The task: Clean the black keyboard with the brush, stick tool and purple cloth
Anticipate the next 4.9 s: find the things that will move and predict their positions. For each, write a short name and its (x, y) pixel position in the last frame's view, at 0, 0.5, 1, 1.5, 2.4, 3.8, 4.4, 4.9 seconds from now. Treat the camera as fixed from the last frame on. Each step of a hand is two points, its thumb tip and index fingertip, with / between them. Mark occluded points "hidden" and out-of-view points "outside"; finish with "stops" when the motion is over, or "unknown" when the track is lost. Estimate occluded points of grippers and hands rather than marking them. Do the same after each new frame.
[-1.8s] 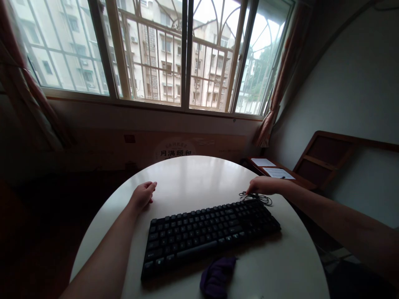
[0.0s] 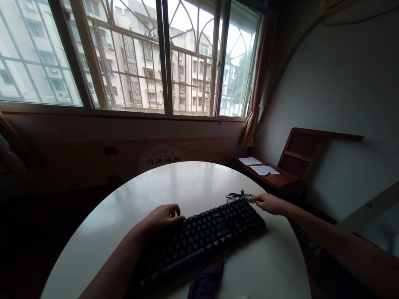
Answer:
small white toothbrush-style brush: (254, 199) (266, 215) (279, 232) (215, 263) (166, 290) (277, 222) (221, 190) (197, 204)
left hand: (183, 220)/(178, 220) (185, 218)/(176, 220) (186, 219)/(177, 222) (162, 207)/(151, 218) (168, 215)/(152, 225) (165, 211)/(150, 218) (173, 197)/(160, 210) (203, 209)/(204, 211)
right hand: (256, 204)/(248, 200) (268, 218)/(258, 213) (286, 237)/(273, 231) (235, 263)/(216, 263) (187, 289)/(167, 298) (286, 223)/(278, 223) (231, 198)/(223, 190) (204, 218)/(203, 219)

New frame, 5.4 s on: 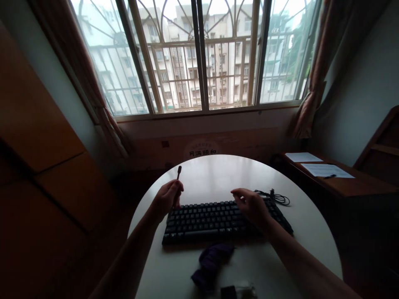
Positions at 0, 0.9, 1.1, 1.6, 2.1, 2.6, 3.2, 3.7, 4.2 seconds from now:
small white toothbrush-style brush: (178, 181) (162, 218) (166, 220) (162, 227) (155, 250) (169, 237) (213, 193) (233, 177) (277, 189)
left hand: (178, 181)/(180, 190) (169, 212)/(163, 222) (171, 215)/(166, 222) (165, 228)/(161, 235) (160, 252)/(153, 263) (172, 244)/(162, 260) (212, 189)/(212, 191) (208, 194)/(208, 195) (216, 215)/(214, 199)
right hand: (235, 196)/(231, 194) (228, 208)/(222, 207) (227, 208)/(221, 205) (227, 209)/(220, 205) (227, 209)/(219, 204) (227, 205)/(220, 200) (224, 206)/(217, 201) (244, 188)/(238, 183) (287, 204)/(281, 192)

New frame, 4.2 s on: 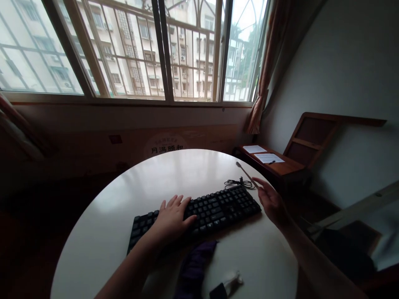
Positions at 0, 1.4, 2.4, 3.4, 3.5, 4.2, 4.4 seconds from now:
small white toothbrush-style brush: (250, 178) (247, 193) (257, 195) (260, 191) (253, 196) (245, 202) (240, 214)
right hand: (259, 189)/(252, 180) (256, 203)/(250, 194) (262, 201)/(258, 195) (265, 200)/(260, 193) (260, 202)/(255, 194) (258, 218)/(251, 206) (255, 233)/(246, 220)

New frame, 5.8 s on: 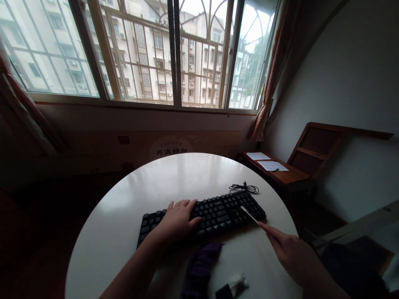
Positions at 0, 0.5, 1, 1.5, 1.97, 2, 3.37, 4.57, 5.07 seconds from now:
small white toothbrush-style brush: (254, 219) (260, 219) (250, 212) (254, 215) (240, 199) (240, 199) (267, 240) (265, 233) (246, 197)
left hand: (200, 218)/(196, 201) (193, 212)/(190, 195) (166, 196)/(164, 204) (190, 212)/(189, 205) (202, 219)/(199, 200) stops
right hand: (269, 234)/(259, 223) (275, 239)/(266, 220) (267, 234)/(259, 216) (269, 228)/(258, 217) (248, 206)/(241, 200) (248, 206)/(241, 200) (290, 266)/(270, 246) (286, 253)/(269, 240) (256, 205)/(247, 199)

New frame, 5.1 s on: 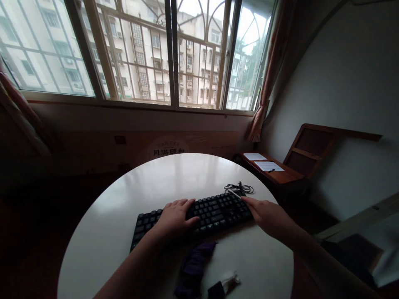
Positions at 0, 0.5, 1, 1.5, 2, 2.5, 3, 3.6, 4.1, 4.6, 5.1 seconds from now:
small white toothbrush-style brush: (239, 197) (243, 212) (262, 228) (219, 198) (224, 208) (224, 212) (243, 228) (221, 205) (241, 244) (239, 191) (233, 185)
right hand: (249, 205)/(241, 199) (255, 222)/(244, 215) (280, 246)/(263, 233) (228, 206)/(221, 200) (233, 219)/(226, 208) (237, 225)/(226, 217) (264, 248)/(246, 230) (230, 215)/(222, 208) (266, 269)/(245, 248) (255, 198)/(244, 191) (240, 195)/(237, 192)

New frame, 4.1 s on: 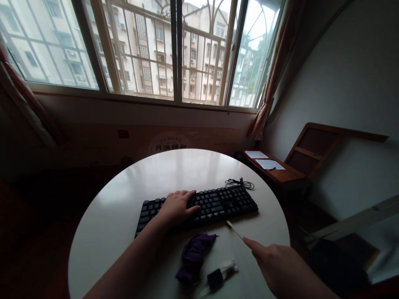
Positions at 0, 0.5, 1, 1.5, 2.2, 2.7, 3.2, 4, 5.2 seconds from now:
small white toothbrush-style brush: (240, 236) (240, 186) (235, 179) (244, 196) (240, 202) (233, 198) (232, 193) (233, 200) (237, 187)
right hand: (264, 259)/(244, 240) (255, 192)/(245, 186) (241, 189)/(238, 186) (251, 206)/(245, 194) (247, 203)/(242, 203) (237, 195)/(232, 199) (236, 192)/(232, 193) (233, 198)/(235, 200) (235, 185)/(241, 187)

